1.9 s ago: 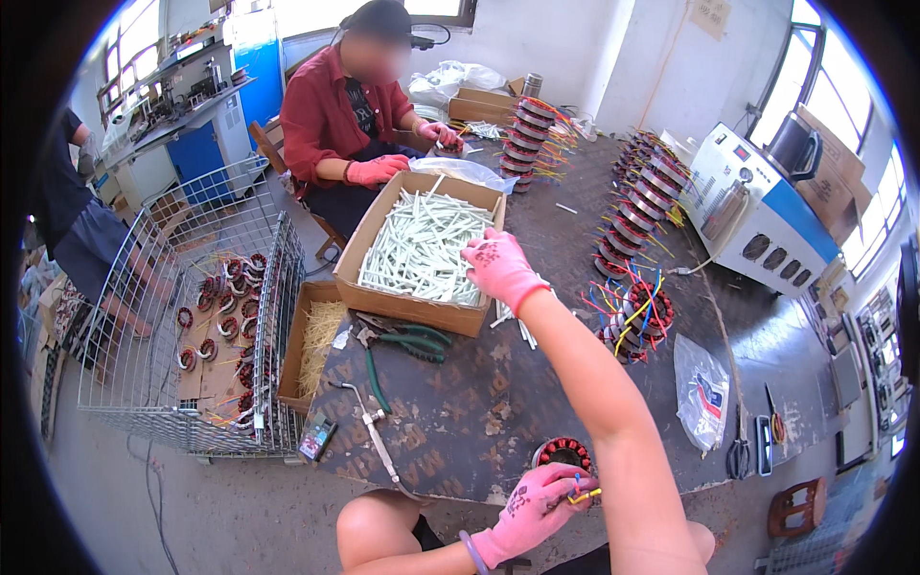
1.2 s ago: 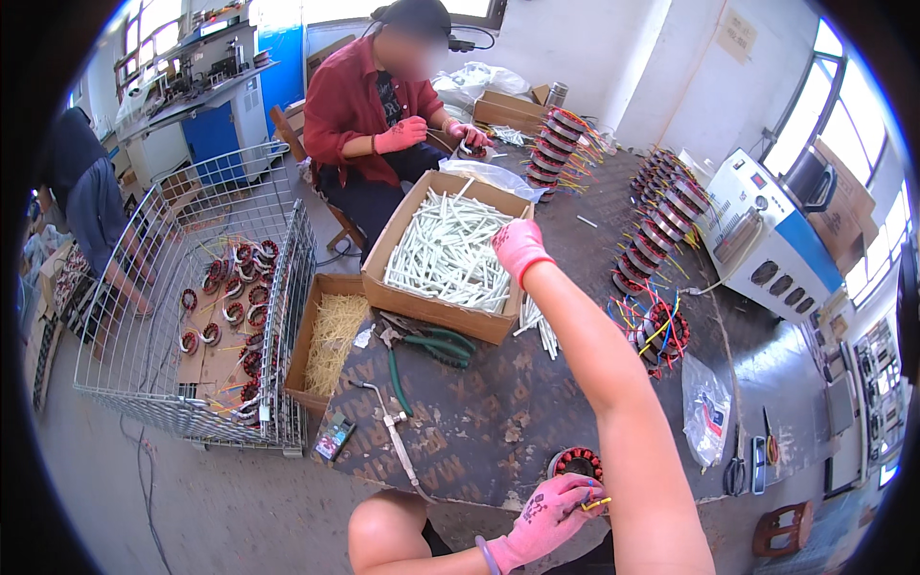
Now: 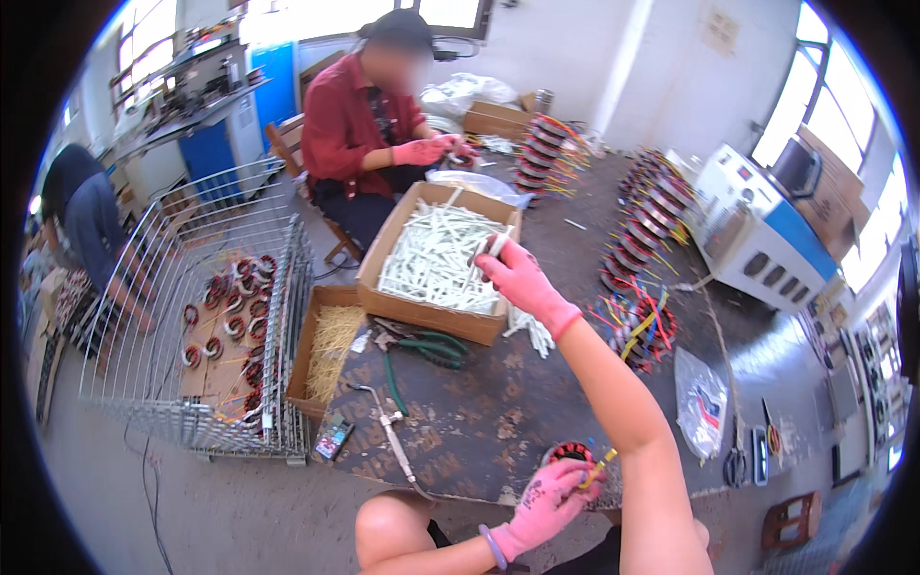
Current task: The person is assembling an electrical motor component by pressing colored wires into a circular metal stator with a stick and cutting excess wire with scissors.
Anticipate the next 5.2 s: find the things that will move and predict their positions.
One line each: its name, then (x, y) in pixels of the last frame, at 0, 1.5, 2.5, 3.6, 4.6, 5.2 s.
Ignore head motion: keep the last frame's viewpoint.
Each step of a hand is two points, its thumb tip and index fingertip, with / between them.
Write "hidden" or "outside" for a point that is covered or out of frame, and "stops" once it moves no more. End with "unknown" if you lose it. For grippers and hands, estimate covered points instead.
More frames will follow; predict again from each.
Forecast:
copper-wound stator with red, yellow and blue leads: (569, 466) (590, 477) (584, 478) (582, 476) (581, 477) (596, 485)
handful of long white insulating sleeves: (493, 250) (637, 439) (701, 379) (696, 360) (646, 426) (597, 473)
left hand: (587, 491)/(595, 474) (608, 456)/(614, 446) (600, 455)/(614, 450) (602, 456)/(613, 451) (589, 445)/(596, 445) (624, 459)/(630, 459)
right hand: (477, 261)/(479, 257) (627, 441)/(624, 438) (695, 379)/(674, 379) (689, 359)/(670, 367) (630, 435)/(629, 432) (586, 472)/(591, 459)

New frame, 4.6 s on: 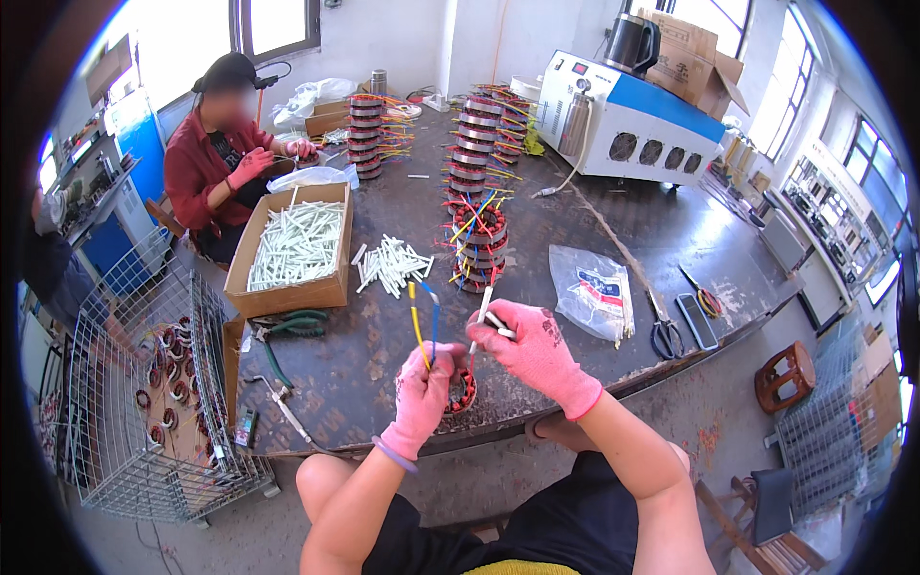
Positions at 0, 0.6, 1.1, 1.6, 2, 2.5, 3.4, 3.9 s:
handful of long white insulating sleeves: (492, 318) (488, 387) (483, 386) (546, 345) (526, 358) (535, 295) (516, 324) (544, 262)
left hand: (447, 356)/(459, 355) (484, 358)/(495, 357) (472, 342)/(480, 342) (451, 334)/(463, 325) (450, 344)/(458, 340) (467, 357)/(471, 351) (465, 366)/(477, 366) (470, 367)/(465, 382)
right hand: (473, 331)/(478, 330) (473, 389)/(476, 375) (470, 395)/(473, 379) (520, 340)/(513, 335) (515, 357)/(515, 361) (510, 309)/(498, 305) (464, 329)/(470, 318) (518, 256)/(494, 281)

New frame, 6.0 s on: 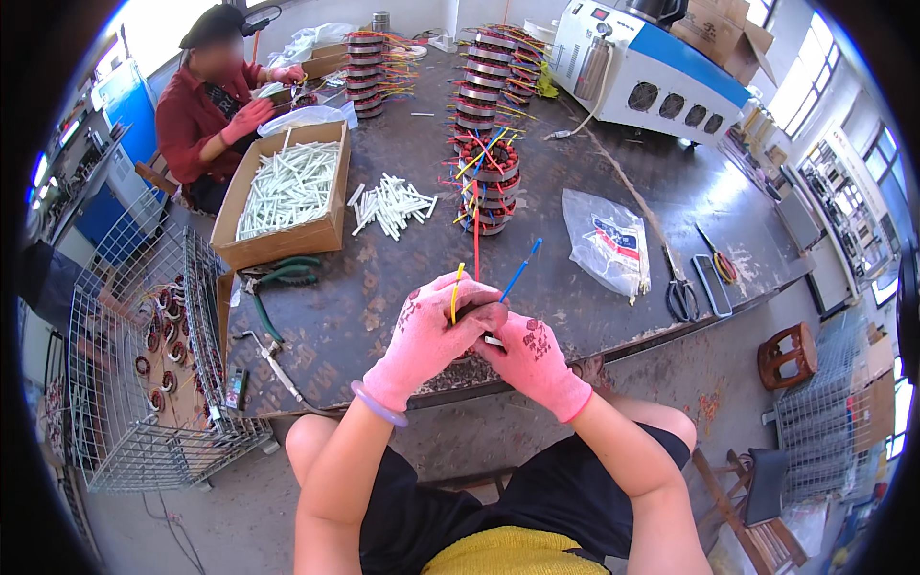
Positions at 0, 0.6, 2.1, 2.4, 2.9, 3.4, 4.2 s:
copper-wound stator with red, yellow and blue leads: hidden (482, 334) (461, 337) (461, 339) (458, 342) (457, 323) (464, 323)
handful of long white insulating sleeves: (492, 341) (494, 326) (544, 220) (506, 202) (506, 212) (469, 277) (477, 329)
left hand: (485, 311)/(493, 296) (494, 283)/(505, 278) (471, 312)/(479, 307) (475, 318)/(474, 314) (475, 320)/(476, 310) (481, 341)/(474, 299) (433, 285)/(447, 281)
right hand: (472, 342)/(485, 331) (480, 326)/(488, 319) (511, 233)/(502, 230) (476, 222)/(476, 218) (481, 224)/(478, 224) (455, 295)/(476, 286) (476, 352)/(480, 337)

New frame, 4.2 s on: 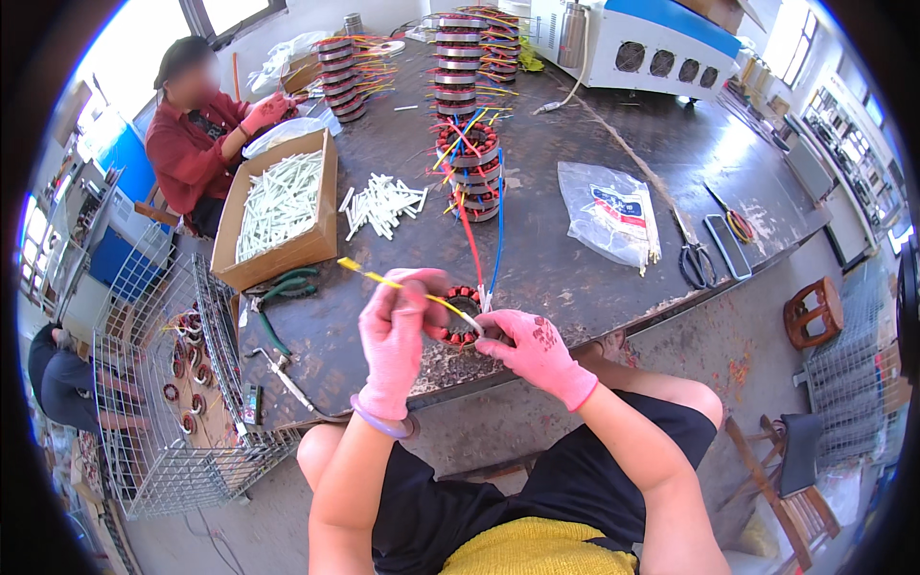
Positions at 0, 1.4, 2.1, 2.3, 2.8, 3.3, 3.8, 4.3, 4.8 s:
copper-wound stator with red, yellow and blue leads: (460, 316) (443, 322) (455, 319) (455, 324) (465, 324) (465, 312) (449, 323) stops
handful of long white insulating sleeves: (479, 319) (449, 312) (459, 316) (460, 307) (473, 306) (475, 303) (444, 305) (441, 306) (435, 309)
left hand: (417, 283)/(435, 276) (430, 313)/(424, 309) (421, 297)/(422, 285) (439, 281)/(449, 273) (456, 283)/(472, 272) (481, 329)/(468, 316) (444, 311)/(440, 289) (441, 321)/(442, 305) (443, 322)/(442, 318)
right hand: (479, 343)/(483, 327) (465, 361)/(462, 306) (489, 343)/(486, 308) (459, 323)/(464, 311) (473, 324)/(485, 315) (496, 326)/(498, 292) (469, 352)/(472, 292) (467, 353)/(469, 293) (467, 351)/(465, 295)

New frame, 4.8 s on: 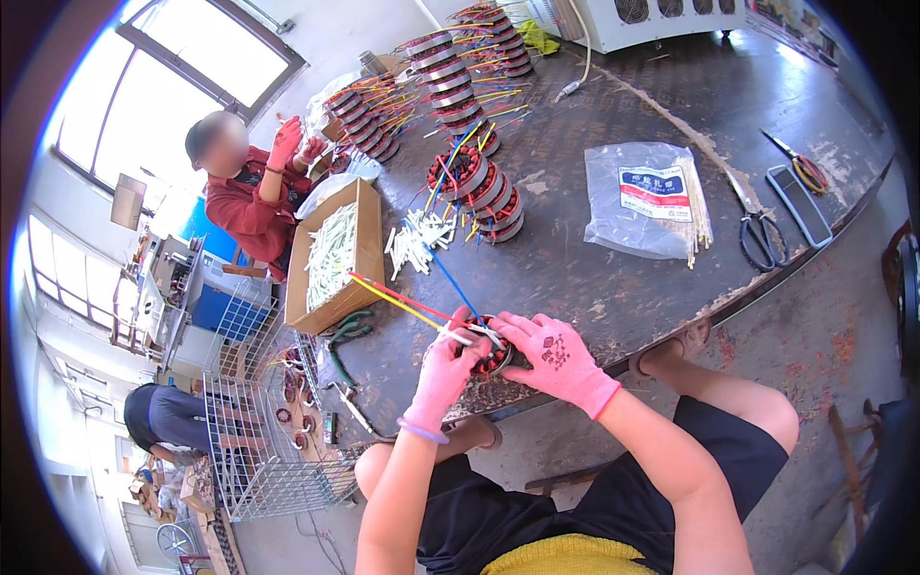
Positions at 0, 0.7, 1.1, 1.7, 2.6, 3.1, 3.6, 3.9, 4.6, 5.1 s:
copper-wound stator with red, yellow and blue leads: (486, 346) (482, 360) (492, 363) (504, 364) (482, 351) stops
handful of long white insulating sleeves: (473, 335) (472, 344) hidden hidden (482, 352) stops
pile of short white insulating sleeves: (420, 240) (420, 240) (420, 240) (420, 240) (432, 233) (423, 304) (408, 313) stops
single short white insulating sleeve: hidden hidden hidden hidden hidden hidden hidden hidden (593, 337) (556, 408)
left hand: (482, 346)/(484, 342) (453, 322)/(471, 321) (485, 334)/(488, 320) (485, 340)/(500, 327) (451, 222)/(427, 215) (453, 288)/(435, 265) (434, 234)/(428, 223) (433, 272)/(432, 265) (464, 322)/(469, 310) (471, 370)/(483, 353)
right hand: (507, 373)/(497, 320) (483, 360)/(493, 346) (496, 356)/(513, 346) (512, 366)/(520, 353) (534, 375)/(537, 355) (518, 309)/(515, 298) (460, 257)/(459, 247) (435, 264)/(434, 259) (589, 345)/(587, 334) (558, 418)/(556, 406)

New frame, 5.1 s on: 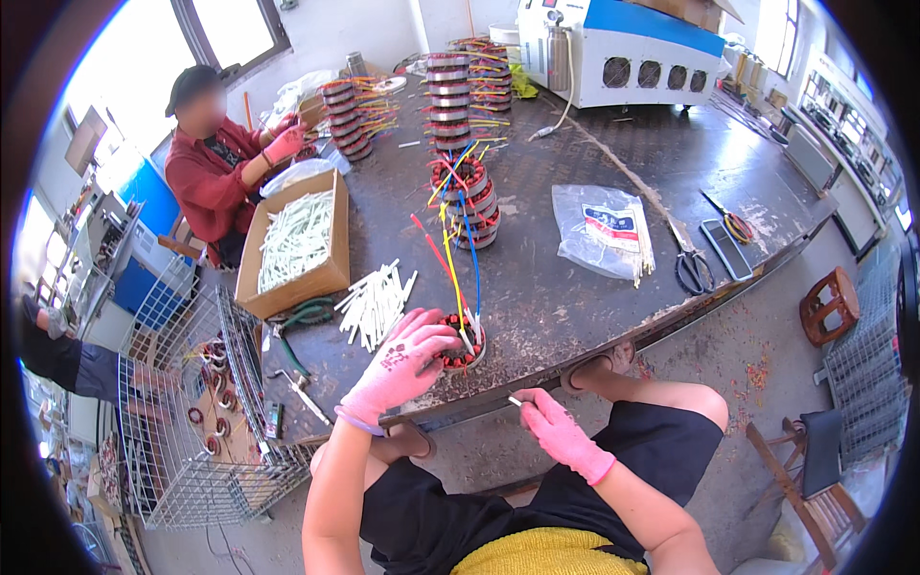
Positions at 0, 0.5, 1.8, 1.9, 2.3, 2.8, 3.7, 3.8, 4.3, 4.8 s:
copper-wound stator with red, yellow and blue leads: (457, 342) (461, 352) (462, 350) (461, 354) (458, 351) (460, 350) (453, 352) (452, 356) (447, 360) (448, 362)
single short white insulating sleeve: (516, 402) (497, 414) (480, 377) (480, 379) (481, 379) (472, 373) (455, 363) (449, 362) (452, 369) hidden
left hand: (440, 363)/(455, 345) (472, 386)/(473, 363) (470, 389)/(470, 361) (469, 389)/(471, 365) (472, 379)/(469, 361) (476, 379)/(468, 366) (467, 373)/(436, 331) (460, 378)/(424, 318) (447, 382)/(438, 329) (469, 395)/(447, 370)
right hand: (520, 410)/(514, 402) (501, 420)/(497, 418) (487, 382)/(490, 377) (483, 384)/(487, 376) (481, 390)/(490, 380) (475, 371)/(477, 361) (472, 380)/(454, 323) (463, 388)/(458, 331) (477, 329)/(462, 310) (460, 368)/(458, 361)

